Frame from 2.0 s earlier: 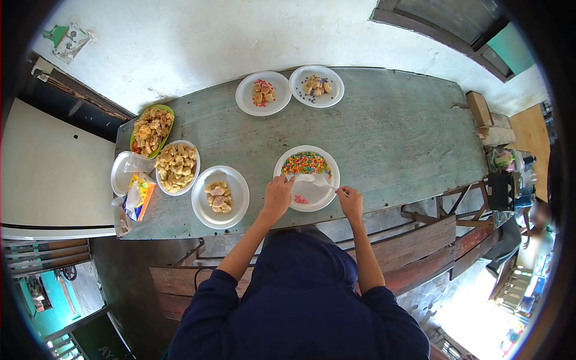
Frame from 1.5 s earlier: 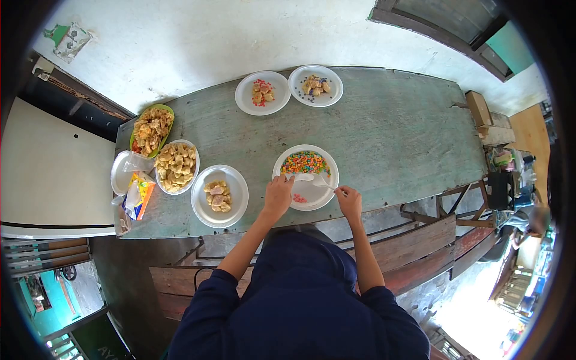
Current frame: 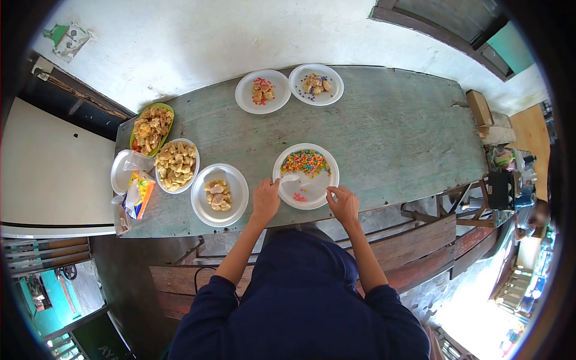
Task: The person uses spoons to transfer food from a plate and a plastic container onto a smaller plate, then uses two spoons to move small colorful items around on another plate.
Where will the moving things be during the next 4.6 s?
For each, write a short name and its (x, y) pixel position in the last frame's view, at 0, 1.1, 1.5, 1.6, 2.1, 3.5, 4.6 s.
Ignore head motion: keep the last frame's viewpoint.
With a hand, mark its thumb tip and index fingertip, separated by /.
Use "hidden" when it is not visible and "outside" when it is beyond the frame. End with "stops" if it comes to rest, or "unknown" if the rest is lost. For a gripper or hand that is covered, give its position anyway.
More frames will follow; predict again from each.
white plastic spoon: (288, 178) (281, 172) (278, 172) (278, 171) (274, 168) (274, 166) (284, 164)
white plastic spoon: (314, 188) (303, 171) (300, 173) (299, 172) (301, 175) (303, 175) (309, 160)
left hand: (274, 191)/(278, 180) (268, 190)/(270, 177) (265, 188)/(269, 175) (265, 188)/(269, 174) (262, 186)/(265, 172) (260, 186)/(264, 171) (273, 180)/(277, 167)
right hand: (329, 193)/(330, 191) (319, 178)/(320, 178) (316, 179)/(317, 180) (316, 180)/(317, 180) (319, 181)/(319, 183) (322, 184)/(322, 184) (323, 169)/(324, 170)

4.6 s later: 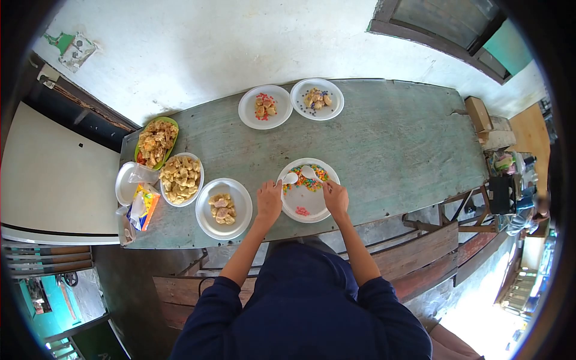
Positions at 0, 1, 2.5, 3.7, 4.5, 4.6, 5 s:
white plastic spoon: (287, 179) (298, 181) (298, 183) (294, 188) (294, 188) (295, 187) (287, 184)
white plastic spoon: (311, 175) (324, 180) (323, 183) (318, 184) (318, 184) (317, 185) (317, 200)
left hand: (276, 194)/(280, 181) (285, 195)/(289, 183) (285, 198)/(291, 185) (282, 203)/(285, 190) (282, 202)/(286, 189) (283, 202)/(286, 189) (275, 201)/(278, 188)
right hand: (324, 183)/(326, 184) (337, 190)/(338, 191) (336, 193)/(337, 193) (329, 195)/(331, 193) (333, 194)/(333, 192) (333, 195)/(333, 193) (332, 207)/(333, 206)

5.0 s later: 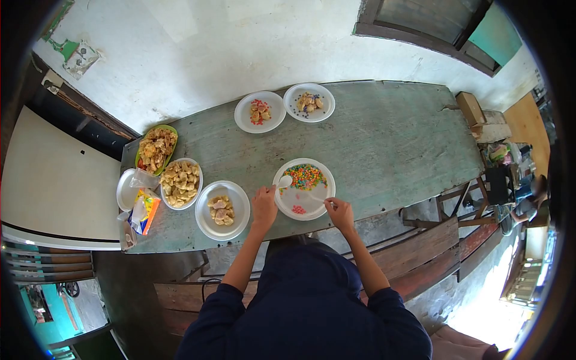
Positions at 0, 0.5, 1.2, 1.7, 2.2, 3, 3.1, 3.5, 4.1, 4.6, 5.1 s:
white plastic spoon: (312, 197) (316, 188) (316, 183) (316, 184) (314, 193) (311, 182) stops
right hand: (327, 203)/(328, 203) (330, 196)/(332, 195) (326, 186)/(329, 190) (330, 190)/(333, 190) (329, 198)/(331, 199) (324, 187)/(327, 191) (324, 187)/(326, 191) (325, 188)/(327, 191) (323, 188)/(324, 189) (326, 191)/(328, 191) (328, 195)/(330, 196)

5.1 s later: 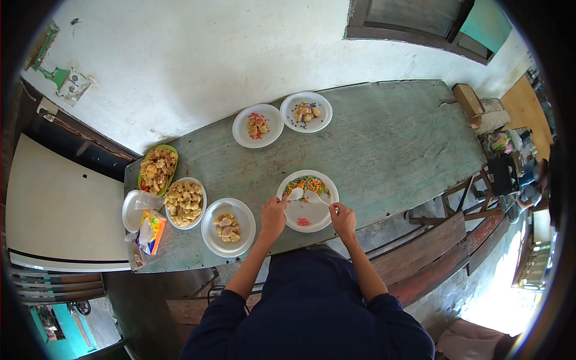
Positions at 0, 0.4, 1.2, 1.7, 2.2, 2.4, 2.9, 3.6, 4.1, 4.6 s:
white plastic spoon: (293, 195) (290, 201) (293, 206) (292, 203) (293, 205) (293, 205) (287, 203) (274, 205) (274, 203) (278, 199)
white plastic spoon: (315, 198) (320, 206) (314, 200) (314, 199) (314, 202) (314, 201) (316, 207) (295, 198) stops
left hand: (280, 210)/(285, 197) (279, 218)/(283, 205) (282, 221)/(285, 208) (281, 219)/(285, 206) (281, 221)/(286, 208) (281, 219)/(286, 207) (274, 220)/(278, 206) (262, 223)/(266, 210) (262, 220)/(265, 207) (264, 217)/(269, 204)
right hand: (331, 206)/(333, 206) (335, 212)/(337, 211) (329, 205)/(331, 205) (330, 204)/(332, 204) (329, 207)/(331, 207) (328, 207)/(330, 207) (331, 214)/(333, 214) (307, 202)/(310, 204) (317, 205)/(318, 205) (313, 201)/(316, 201)

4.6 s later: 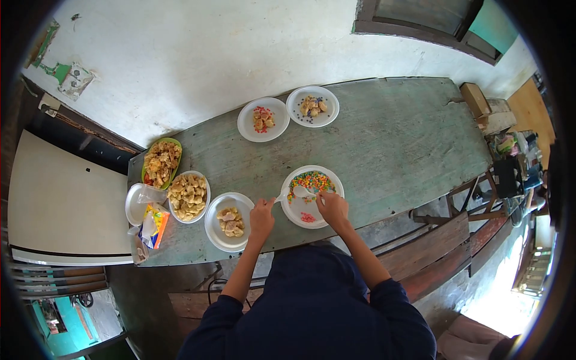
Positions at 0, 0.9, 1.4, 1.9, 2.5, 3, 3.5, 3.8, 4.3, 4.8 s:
white plastic spoon: (283, 194) (278, 199) (290, 196) (288, 193) (288, 192) (299, 188) (300, 190) (299, 187) (298, 185) (297, 179)
white plastic spoon: (304, 193) (303, 200) (304, 199) (305, 197) (319, 209) (323, 178) (321, 183) (325, 183) (318, 186) (321, 177)
left hand: (268, 212)/(273, 199) (266, 215)/(271, 203) (275, 213)/(281, 200) (273, 209)/(281, 197) (273, 207)/(280, 195) (284, 201)/(292, 190) (284, 205)/(290, 193) (284, 203)/(290, 192) (284, 199)/(290, 189) (285, 196)/(289, 183)
right hand: (319, 197)/(322, 198) (319, 200)/(321, 200) (321, 200)/(324, 200) (322, 198)/(324, 197) (334, 210)/(336, 210) (335, 187)/(337, 188) (335, 191)/(338, 192) (338, 192)/(340, 192) (332, 194)/(334, 194) (335, 185)/(338, 186)

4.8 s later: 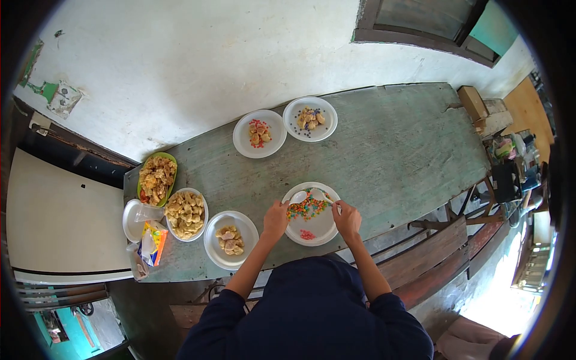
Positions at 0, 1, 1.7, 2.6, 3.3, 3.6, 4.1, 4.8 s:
white plastic spoon: (296, 198) (297, 202) (295, 203) (293, 201) (291, 194) (287, 208) (298, 220) (298, 209)
white plastic spoon: (320, 196) (319, 200) (320, 207) (316, 195) (320, 195) (319, 218) (328, 208) (323, 207)
left hand: (284, 215)/(288, 202) (284, 217)/(288, 205) (282, 218)/(286, 207) (282, 214)/(284, 206) (282, 208)/(286, 197) (273, 223)/(277, 212) (283, 234)/(288, 223) (286, 225)/(290, 213)
right hand: (335, 204)/(337, 205) (335, 207)/(338, 207) (337, 215)/(339, 215) (325, 200)/(329, 203) (336, 202)/(338, 202) (337, 220)/(339, 218) (343, 216)/(345, 215) (336, 213)/(338, 212)

